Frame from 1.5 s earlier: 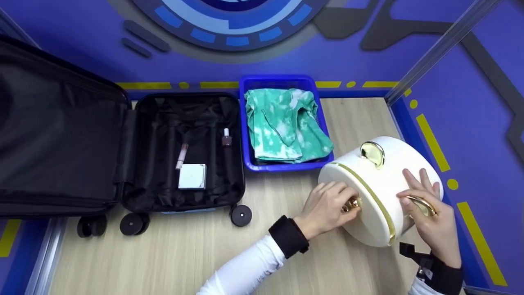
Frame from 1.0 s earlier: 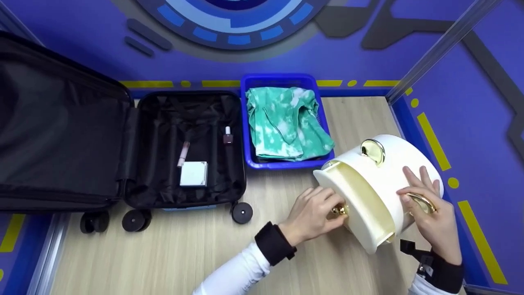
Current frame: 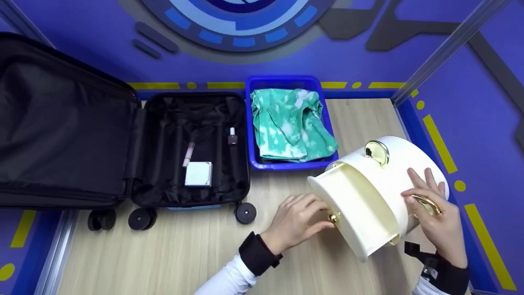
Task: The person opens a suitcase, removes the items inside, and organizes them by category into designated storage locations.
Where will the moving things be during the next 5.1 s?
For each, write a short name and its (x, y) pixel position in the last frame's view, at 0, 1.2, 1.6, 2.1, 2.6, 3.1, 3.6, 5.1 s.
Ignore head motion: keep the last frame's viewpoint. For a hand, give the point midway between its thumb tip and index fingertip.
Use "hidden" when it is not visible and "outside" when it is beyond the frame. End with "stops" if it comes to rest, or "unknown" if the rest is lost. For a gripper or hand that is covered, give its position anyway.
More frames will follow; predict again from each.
white square compact case: (198, 174) (205, 174) (206, 173) (216, 150) (277, 145) (345, 172) (361, 189) (355, 191)
left hand: (331, 218) (213, 170) (211, 170) (224, 152) (286, 148) (349, 174) (359, 195) (341, 192)

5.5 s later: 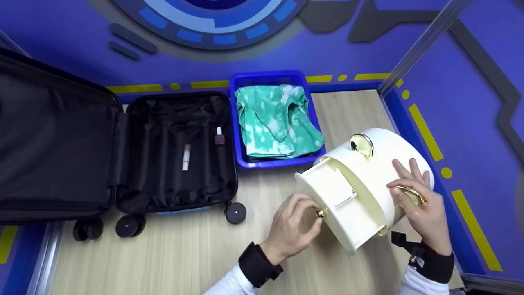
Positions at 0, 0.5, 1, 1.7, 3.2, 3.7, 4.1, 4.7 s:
top organizer drawer with gold knob: (341, 203) (341, 203) (347, 199) (355, 192) stops
middle organizer drawer with gold knob: hidden hidden hidden hidden (344, 204) (337, 208) (335, 210) (339, 212)
left hand: (321, 214) (327, 214) (342, 205) (355, 196) (338, 207) (323, 218) (319, 220) (288, 192)

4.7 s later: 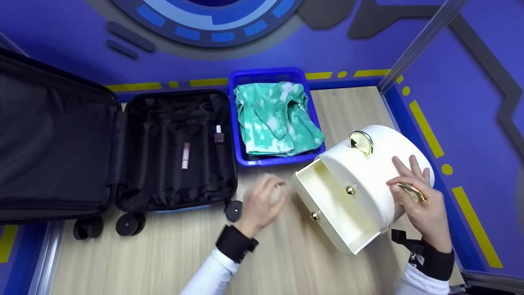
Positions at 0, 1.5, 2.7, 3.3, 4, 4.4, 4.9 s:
dark red nail polish bottle: (219, 135) (220, 134) (327, 190) hidden hidden (341, 194) (341, 194)
left hand: (288, 190) (227, 144) (330, 196) (332, 199) (337, 194) (311, 202) (319, 218)

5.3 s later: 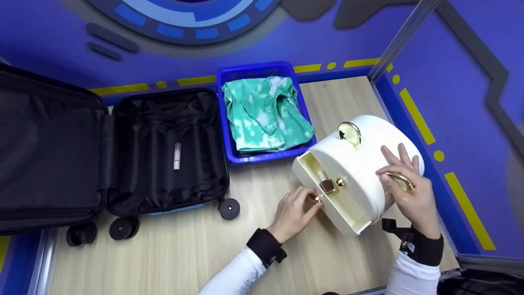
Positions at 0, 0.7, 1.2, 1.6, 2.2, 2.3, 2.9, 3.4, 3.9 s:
left hand: (322, 201) (333, 192) (329, 194) (325, 199) (324, 199) (323, 200) (315, 203) (321, 198) (320, 197)

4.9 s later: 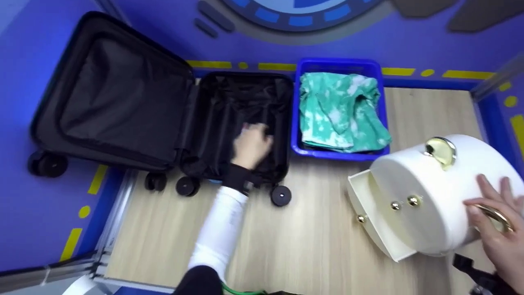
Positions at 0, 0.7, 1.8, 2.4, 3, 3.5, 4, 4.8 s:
pink lip gloss tube: (243, 133) (245, 132) (296, 127) (362, 185) hidden hidden hidden hidden
left hand: (272, 137) (247, 138) (297, 133) (362, 188) (377, 210) (379, 204) (354, 206) (365, 223)

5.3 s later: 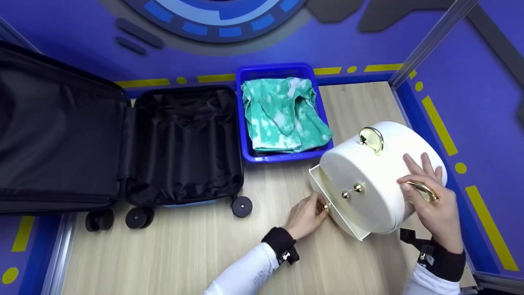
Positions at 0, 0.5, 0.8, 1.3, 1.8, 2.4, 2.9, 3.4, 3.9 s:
white cosmetic organizer with gold ears: (383, 175) (383, 175) (383, 175) (382, 175) (382, 173) (382, 172) (389, 155) (375, 111) (357, 80)
bottom organizer drawer with gold knob: (336, 204) (340, 201) (341, 200) (341, 202) (348, 194) stops
left hand: (328, 210) (334, 205) (337, 203) (338, 203) (327, 205) (309, 207) (312, 207) (310, 206) (287, 205)
right hand: (402, 188) (402, 188) (402, 188) (403, 186) (398, 193) (364, 182) (388, 169) (389, 117) (376, 75)

